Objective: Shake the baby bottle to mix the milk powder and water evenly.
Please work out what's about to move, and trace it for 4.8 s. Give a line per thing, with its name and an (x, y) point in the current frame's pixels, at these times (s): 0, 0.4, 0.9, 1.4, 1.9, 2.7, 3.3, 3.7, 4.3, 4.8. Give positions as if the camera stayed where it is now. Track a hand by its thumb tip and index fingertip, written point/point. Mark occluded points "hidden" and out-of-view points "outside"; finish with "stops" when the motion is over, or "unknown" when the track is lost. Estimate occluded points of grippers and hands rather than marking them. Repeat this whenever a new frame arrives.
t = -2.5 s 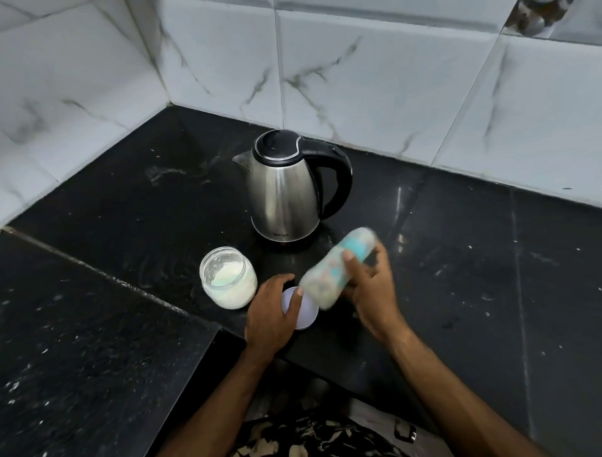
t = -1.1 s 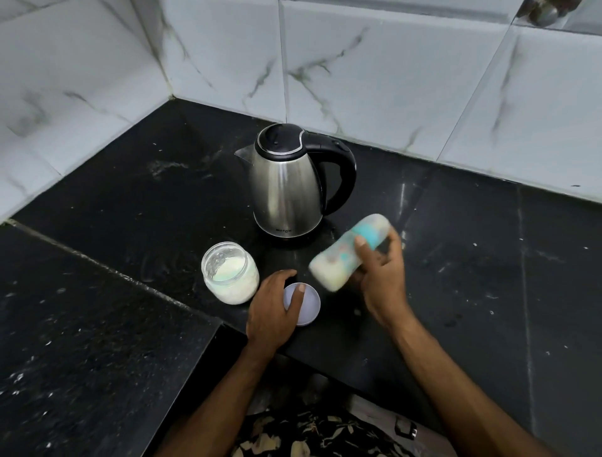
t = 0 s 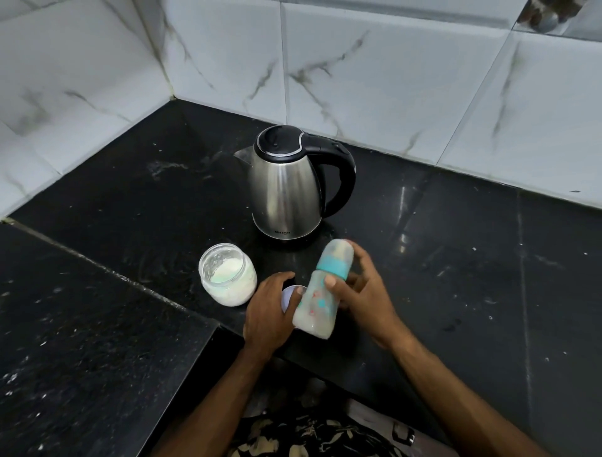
baby bottle with teal collar: (324, 289) (327, 285) (345, 261) (366, 249) (334, 277) (328, 282) (366, 250) (368, 246) (332, 283) (368, 254)
right hand: (322, 277)/(338, 244) (326, 276)/(340, 240) (351, 246)/(366, 228) (374, 236)/(381, 224) (335, 261)/(353, 238) (331, 265)/(348, 242) (376, 233)/(384, 226) (376, 233)/(384, 222) (329, 275)/(344, 240) (376, 238)/(385, 231)

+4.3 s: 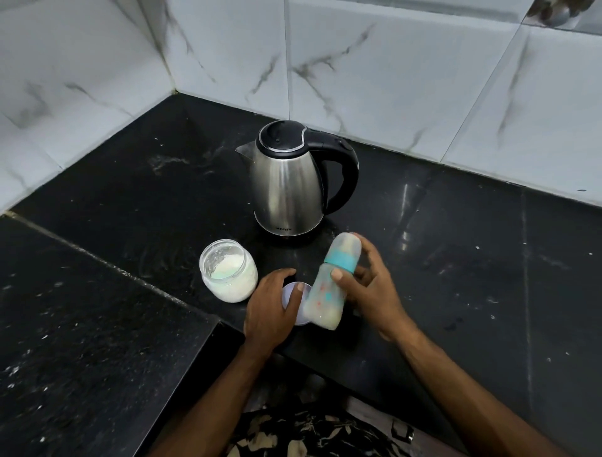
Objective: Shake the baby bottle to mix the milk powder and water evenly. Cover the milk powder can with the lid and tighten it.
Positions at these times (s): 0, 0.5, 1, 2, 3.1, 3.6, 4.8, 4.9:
baby bottle with teal collar: (333, 281) (370, 251) (354, 250) (345, 226) (328, 233) stops
round lavender lid: (297, 302) (297, 302) (297, 302) (297, 302) (300, 304) (298, 300) (202, 251) (200, 254)
left hand: (299, 284)/(293, 272) (298, 284)/(293, 272) (299, 283)/(293, 272) (298, 283)/(293, 271) (306, 289)/(294, 271) (318, 309)/(300, 279) (219, 289)/(201, 275) (224, 292)/(200, 260)
right hand: (330, 272)/(346, 237) (379, 236)/(388, 228) (362, 238)/(375, 223) (331, 237)/(360, 187) (334, 274)/(354, 238) (323, 317)/(325, 278) (218, 275)/(203, 230) (218, 276)/(199, 232)

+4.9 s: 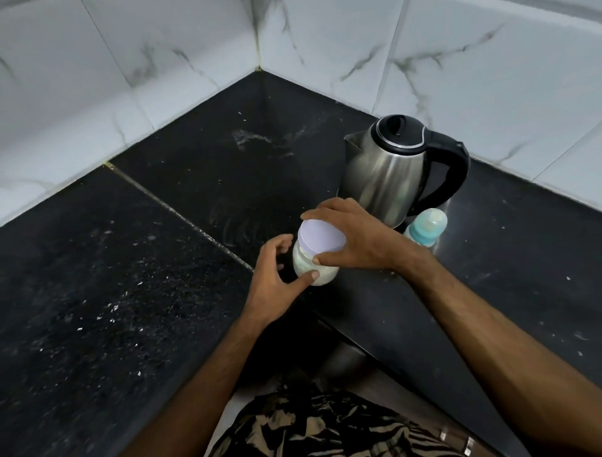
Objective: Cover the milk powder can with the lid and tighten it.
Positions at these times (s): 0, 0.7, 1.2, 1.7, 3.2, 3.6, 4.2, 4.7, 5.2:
left hand: (318, 275)/(294, 240) (330, 269)/(310, 227) (329, 270)/(311, 226) (330, 270)/(313, 225) (328, 273)/(308, 227) (328, 272)/(311, 227) (328, 272)/(311, 226) (327, 272)/(310, 227) (323, 267)/(304, 224)
right hand: (317, 259)/(303, 213) (308, 266)/(317, 220) (308, 267)/(320, 216) (304, 265)/(322, 214) (314, 269)/(313, 210) (308, 270)/(312, 208) (303, 269)/(322, 208) (304, 267)/(331, 216) (295, 258)/(327, 214)

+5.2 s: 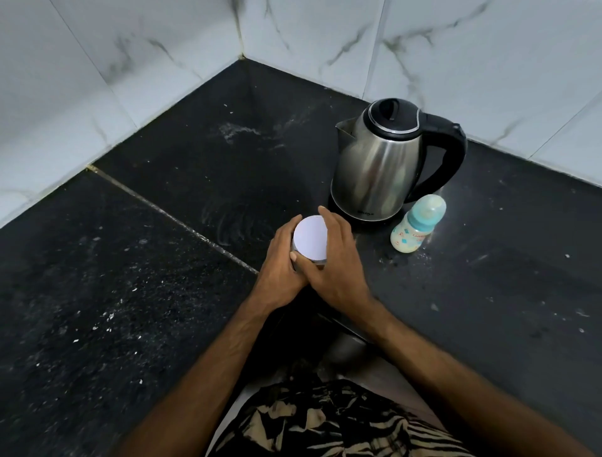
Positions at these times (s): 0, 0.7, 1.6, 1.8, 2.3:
left hand: (322, 261)/(299, 218) (323, 263)/(304, 218) (328, 272)/(308, 223) stops
right hand: (292, 254)/(322, 207) (292, 254)/(320, 208) (304, 263)/(312, 201) (296, 258)/(319, 206) (295, 255)/(328, 204)

